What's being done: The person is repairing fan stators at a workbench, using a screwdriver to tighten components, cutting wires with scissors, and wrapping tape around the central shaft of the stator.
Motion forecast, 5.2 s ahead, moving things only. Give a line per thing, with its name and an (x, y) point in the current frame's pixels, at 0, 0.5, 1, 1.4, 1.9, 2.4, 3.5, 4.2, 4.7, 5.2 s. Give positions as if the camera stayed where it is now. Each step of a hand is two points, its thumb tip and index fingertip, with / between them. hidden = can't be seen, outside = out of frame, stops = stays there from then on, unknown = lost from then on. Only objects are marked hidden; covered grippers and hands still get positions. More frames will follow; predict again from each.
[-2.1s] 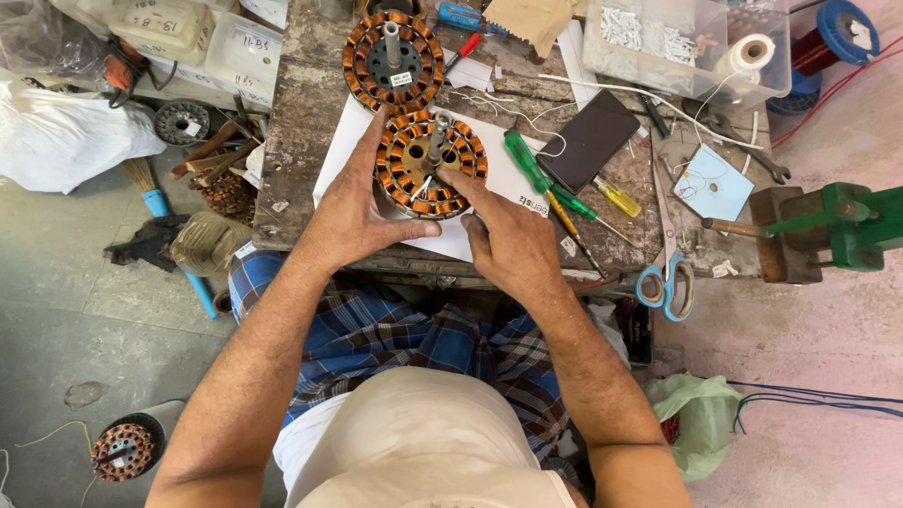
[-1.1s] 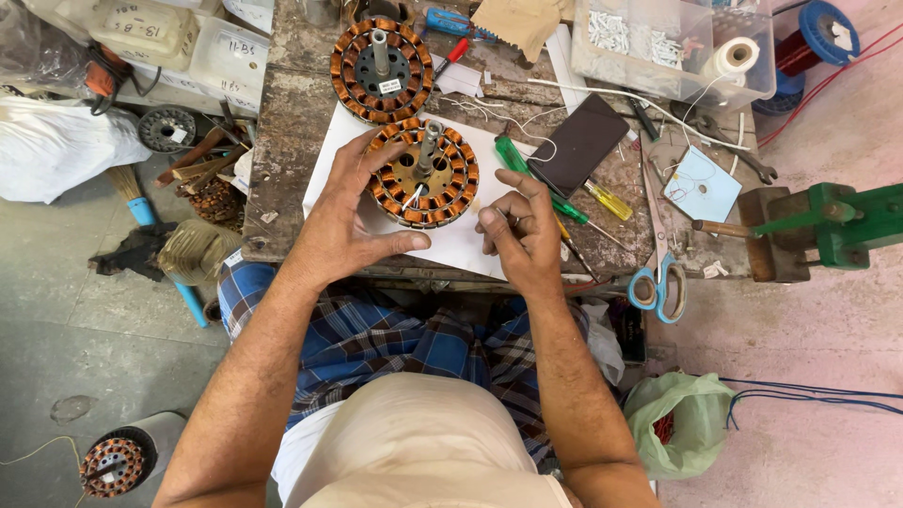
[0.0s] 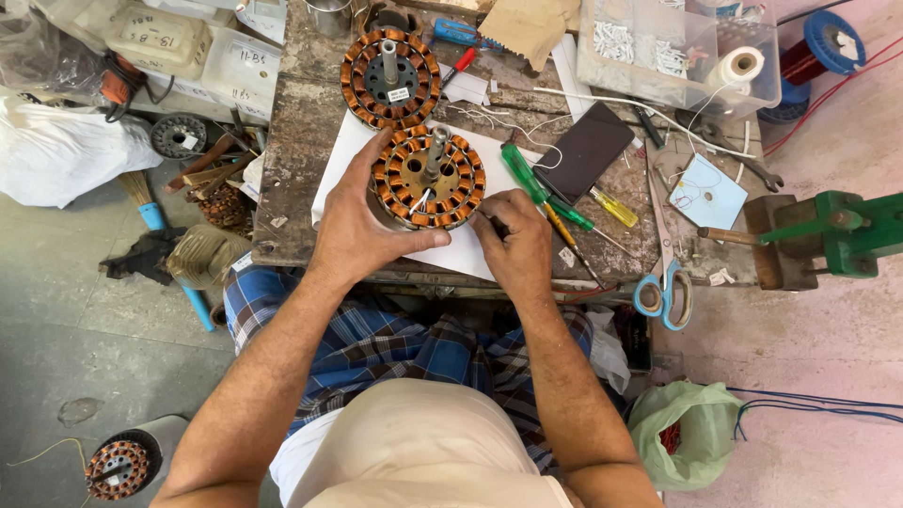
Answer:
copper-wound fan stator with brass-coloured centre and white leads: (427, 176) (385, 125) (369, 122) (394, 127) (414, 162) (404, 146) (425, 186) stops
left hand: (446, 242)/(383, 130) (314, 172)/(365, 132) (287, 159)/(370, 131) (317, 177)/(381, 146) (405, 209)/(377, 134) (361, 186)/(372, 139) (450, 251)/(380, 145) (449, 263)/(374, 142) (441, 264)/(376, 143) (438, 265)/(375, 146)

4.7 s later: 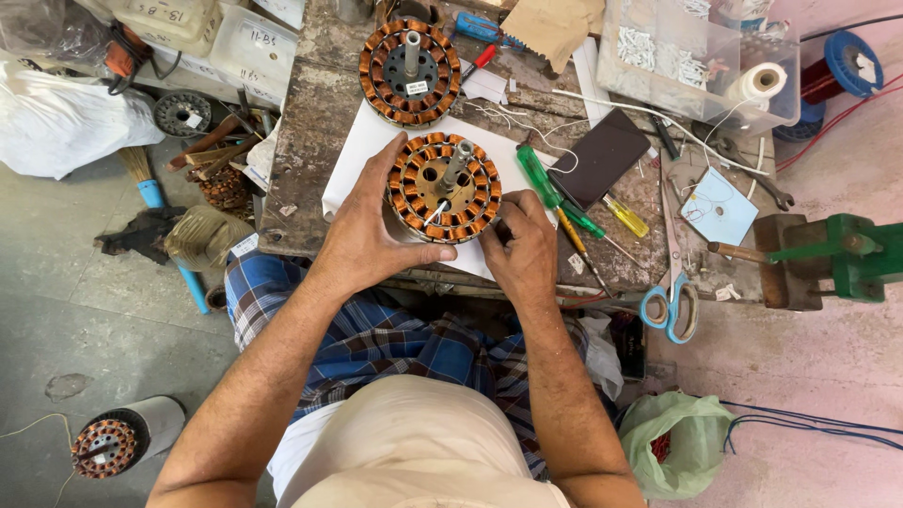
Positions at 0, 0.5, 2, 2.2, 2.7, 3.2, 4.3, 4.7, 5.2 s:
small white sticker label: hidden hidden hidden hidden hidden (355, 215) (368, 232) (470, 314) (476, 324)
left hand: (454, 263)/(396, 137) (450, 264)/(395, 141) (438, 215)/(437, 200) (443, 202)/(439, 191) (421, 132)/(414, 121) (348, 191)/(338, 177) (400, 240)/(397, 218) (458, 325)/(464, 311) (459, 340)/(465, 312)
right hand: (479, 227)/(490, 207) (483, 227)/(491, 211) (480, 228)/(489, 212) (481, 228)/(489, 212) (501, 214)/(503, 198) (498, 237)/(503, 220) (478, 286)/(482, 279) (470, 327)/(478, 309) (481, 342)/(492, 315)

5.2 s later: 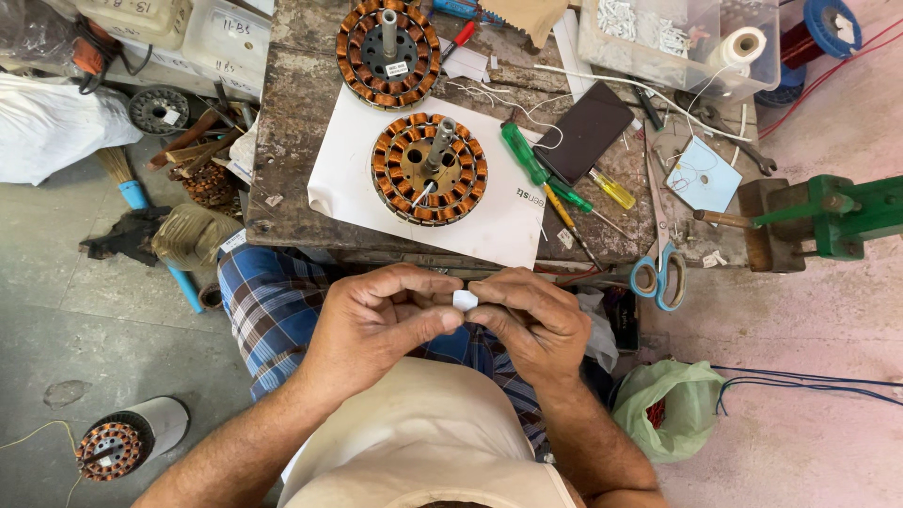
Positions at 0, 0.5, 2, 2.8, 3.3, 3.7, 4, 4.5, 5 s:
small white sticker label: (464, 299) (501, 366) (503, 219) (518, 238) (515, 249) (521, 259) (512, 268) (498, 260) (509, 258)
left hand: (449, 315)/(453, 288) (482, 381)/(484, 360) (442, 253)/(359, 120) (424, 236)/(369, 100) (412, 235)/(370, 107) (417, 240)/(388, 117) (371, 213)/(416, 140) (357, 192)/(431, 157) (348, 188)/(437, 158)
right hand: (471, 317)/(480, 289) (505, 351)/(516, 346) (514, 225)/(505, 214) (526, 242)/(523, 228) (523, 255)/(520, 237) (527, 263)/(524, 249) (520, 272)/(523, 257) (503, 263)/(506, 252) (514, 261)/(516, 249)

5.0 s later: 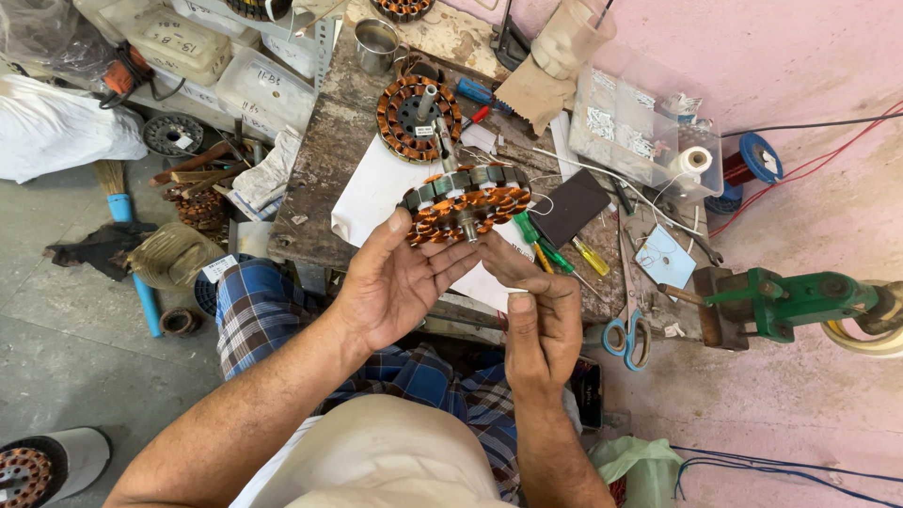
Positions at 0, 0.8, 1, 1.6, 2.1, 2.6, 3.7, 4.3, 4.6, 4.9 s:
copper-wound fan stator with brass-coloured centre and white leads: (464, 202) (434, 193) (433, 192) (442, 208) (445, 219) (441, 218) (436, 229) (433, 259) (419, 279) (390, 284)
left hand: (395, 211)/(462, 204) (349, 201)/(455, 192) (346, 201)/(456, 192) (365, 228)/(447, 196) (379, 239)/(441, 200) (382, 235)/(431, 190) (395, 255)/(414, 190) (415, 321)/(403, 204) (419, 343)/(402, 212) (388, 356)/(368, 205)
right hand: (523, 293)/(524, 284) (483, 260)/(488, 250) (483, 264)/(485, 250) (486, 250)/(487, 239) (482, 248)/(488, 232) (483, 249)/(491, 242) (490, 253)/(493, 242) (492, 263)/(488, 239) (448, 286)/(452, 264) (423, 294)/(427, 270)

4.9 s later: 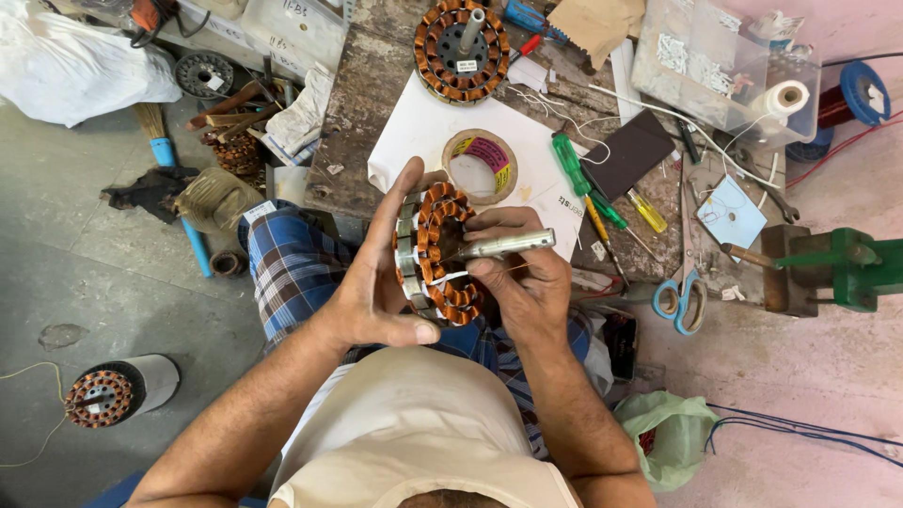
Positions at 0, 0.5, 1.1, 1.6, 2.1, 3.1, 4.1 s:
copper-wound fan stator with brass-coloured centre and white leads: (435, 254) (377, 244) (369, 244) (376, 236) (390, 233) (400, 252) (482, 206)
left hand: (435, 333)/(412, 166) (405, 324)/(349, 187) (408, 308)/(349, 212) (413, 315)/(344, 187) (339, 270)/(382, 162) (325, 240)/(430, 200) (404, 300)/(407, 202)
right hand: (468, 264)/(473, 239) (432, 299)/(427, 257) (413, 295)/(418, 265) (379, 322)/(380, 305) (485, 233)/(492, 196) (423, 246)/(429, 220) (501, 189)/(473, 182)

